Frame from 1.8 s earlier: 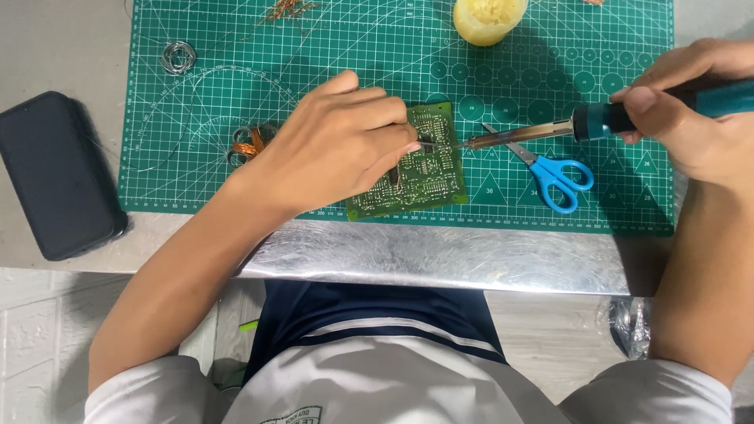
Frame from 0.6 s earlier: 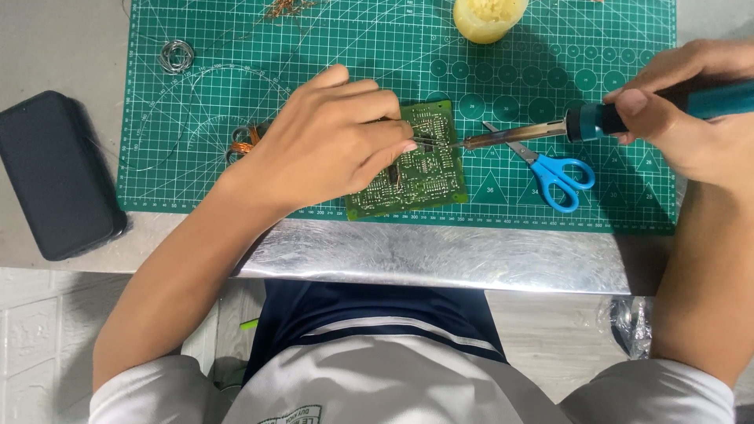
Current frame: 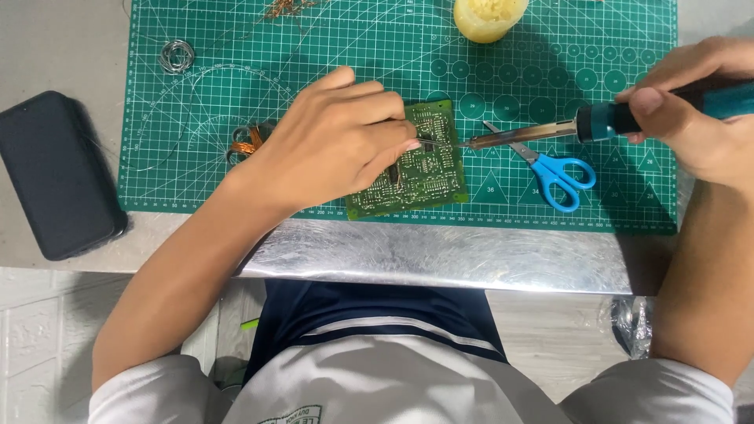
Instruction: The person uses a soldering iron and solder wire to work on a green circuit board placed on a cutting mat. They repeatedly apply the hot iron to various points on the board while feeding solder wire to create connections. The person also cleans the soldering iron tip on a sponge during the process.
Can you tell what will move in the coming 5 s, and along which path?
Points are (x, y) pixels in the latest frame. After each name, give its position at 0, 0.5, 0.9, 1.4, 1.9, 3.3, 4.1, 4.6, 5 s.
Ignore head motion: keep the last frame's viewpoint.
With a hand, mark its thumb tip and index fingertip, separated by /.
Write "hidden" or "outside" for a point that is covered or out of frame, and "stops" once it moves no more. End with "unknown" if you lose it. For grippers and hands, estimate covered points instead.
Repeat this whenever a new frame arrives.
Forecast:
teal-handled soldering iron: (616, 118) (616, 117) (605, 115) (597, 116) stops
thin metal tweezers: (421, 140) (419, 136) (414, 131) stops
left hand: (416, 139)/(402, 141) (412, 135)/(397, 138) (407, 127)/(392, 135) stops
right hand: (629, 94)/(632, 94) (627, 93)/(634, 93) (612, 93)/(614, 93) (597, 107)/(598, 98) (597, 109)/(601, 99) (597, 108)/(600, 102) (595, 115)/(595, 101) (601, 112)/(605, 100) (601, 113)/(603, 99)

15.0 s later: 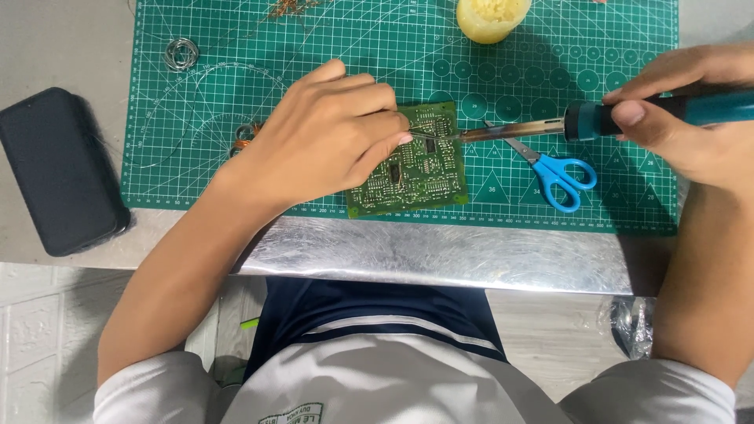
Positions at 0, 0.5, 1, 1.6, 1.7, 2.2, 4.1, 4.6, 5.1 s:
teal-handled soldering iron: (607, 119) (608, 119) (607, 119) (605, 119) (605, 121) (606, 121) (652, 132) (661, 128) (646, 134)
right hand: (612, 109)/(614, 94) (612, 110)/(616, 95) (612, 111)/(614, 98) (611, 113)/(613, 100) (610, 114)/(614, 100) (610, 114)/(612, 100) (666, 122)/(666, 106) (678, 111)/(669, 107) (663, 120)/(657, 107)

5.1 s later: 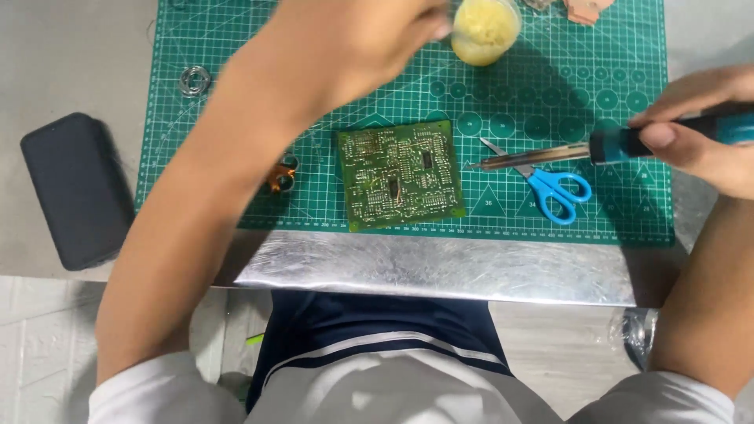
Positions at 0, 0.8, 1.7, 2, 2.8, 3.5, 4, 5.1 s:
teal-handled soldering iron: (628, 144) (586, 128) stops
left hand: (436, 28)/(429, 27) (394, 135)/(385, 137) (404, 135)/(392, 135) (404, 134)/(389, 139) stops
right hand: (643, 130)/(637, 118) (592, 125)/(591, 107) (585, 133)/(581, 108) (584, 136)/(580, 108) (583, 134)/(581, 108) (586, 135)/(582, 108) stops

